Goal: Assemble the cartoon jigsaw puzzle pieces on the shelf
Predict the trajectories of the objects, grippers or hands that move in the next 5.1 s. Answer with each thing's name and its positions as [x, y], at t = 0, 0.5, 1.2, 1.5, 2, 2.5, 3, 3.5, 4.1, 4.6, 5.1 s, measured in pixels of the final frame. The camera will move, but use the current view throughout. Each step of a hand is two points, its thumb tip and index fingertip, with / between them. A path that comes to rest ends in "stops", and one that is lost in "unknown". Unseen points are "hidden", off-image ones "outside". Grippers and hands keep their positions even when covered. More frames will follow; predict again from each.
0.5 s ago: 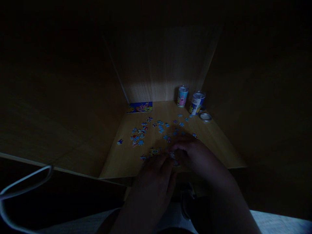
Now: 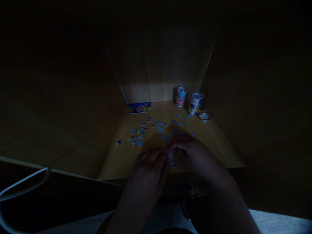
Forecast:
partly assembled cartoon puzzle section: [168, 157] [170, 158] [170, 159] [171, 159] [172, 160] [174, 161] stops
pale blue and pink puzzle piece: hidden hidden hidden hidden [190, 152] [190, 152] [190, 152] [189, 150] [187, 150] [178, 148] [176, 153]
left hand: [165, 163]/[170, 157] [168, 167]/[171, 165] [169, 169]/[174, 164] [169, 168]/[174, 164] [169, 167]/[175, 165] [171, 170]/[179, 166] stops
right hand: [177, 148]/[167, 154] [173, 152]/[171, 154] [173, 153]/[170, 156] [173, 153]/[171, 157] [200, 136]/[196, 135] [189, 142]/[186, 143] [197, 140]/[195, 139] [191, 152]/[187, 152] [191, 153]/[189, 153] [181, 147]/[176, 146] [179, 150]/[176, 152]

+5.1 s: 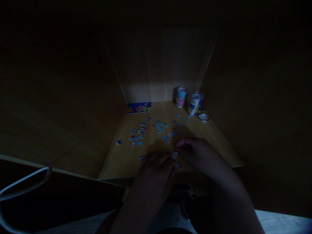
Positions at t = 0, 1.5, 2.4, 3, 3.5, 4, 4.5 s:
light blue puzzle piece: [181, 134] [181, 135] [180, 139] [180, 141] [180, 140] [181, 141] [180, 144]
right hand: [179, 150]/[176, 152] [183, 137]/[183, 138] [183, 140]/[183, 142] [184, 142]/[186, 144] [184, 141]/[184, 144] [184, 141]/[185, 144] [184, 145]/[183, 145]

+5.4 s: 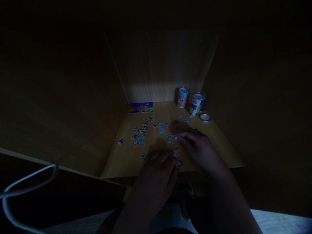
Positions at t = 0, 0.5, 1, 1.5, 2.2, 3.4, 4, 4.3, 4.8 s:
light blue puzzle piece: [176, 138] [175, 144] [174, 144] [174, 144] [176, 143] [176, 143] [176, 143] [176, 143] hidden
blue and white puzzle piece: hidden hidden hidden hidden hidden [186, 143] [184, 139] [184, 138] [174, 141]
left hand: [174, 170]/[179, 164] [172, 166]/[177, 160] [172, 165]/[177, 162] [171, 165]/[176, 162] [172, 165]/[177, 161] [172, 163]/[176, 159] [172, 163]/[176, 158] [170, 160]/[174, 156] [173, 163]/[177, 160]
right hand: [180, 138]/[175, 139] [179, 144]/[173, 143] [179, 144]/[174, 145] [178, 144]/[174, 145] [196, 133]/[194, 134] [187, 140]/[184, 137] [185, 142]/[181, 140] [185, 141]/[182, 139] [177, 141]/[174, 142]

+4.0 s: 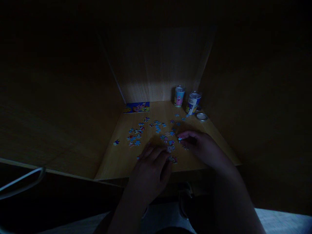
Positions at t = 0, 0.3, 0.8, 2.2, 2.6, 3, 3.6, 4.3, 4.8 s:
blue and white puzzle piece: [180, 138] [180, 138] [170, 141] [169, 141] [171, 142] [170, 145] hidden hidden hidden
left hand: [168, 163]/[172, 158] [166, 160]/[170, 156] [169, 164]/[173, 160] [170, 164]/[172, 165] [168, 162]/[169, 165] stops
right hand: [182, 141]/[178, 140] [182, 141]/[178, 139] [174, 141]/[170, 142] [173, 143]/[166, 141] [176, 141]/[171, 142] [175, 142]/[170, 144] [173, 137]/[175, 146] [169, 142]/[173, 151] [169, 142]/[173, 152]

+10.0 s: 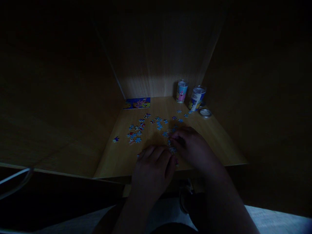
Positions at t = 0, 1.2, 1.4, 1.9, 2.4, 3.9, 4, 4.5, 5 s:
left hand: [172, 157]/[171, 161] [171, 158]/[171, 161] [171, 158]/[171, 161] [170, 157]/[170, 161] [170, 157]/[170, 160] [173, 162]/[174, 162] stops
right hand: [173, 140]/[174, 144] [177, 140]/[169, 145] [176, 138]/[168, 140] [180, 137]/[176, 139] [177, 138]/[178, 139] [187, 140]/[184, 137] [187, 140]/[184, 138] [186, 140]/[188, 142] [184, 135]/[182, 135]

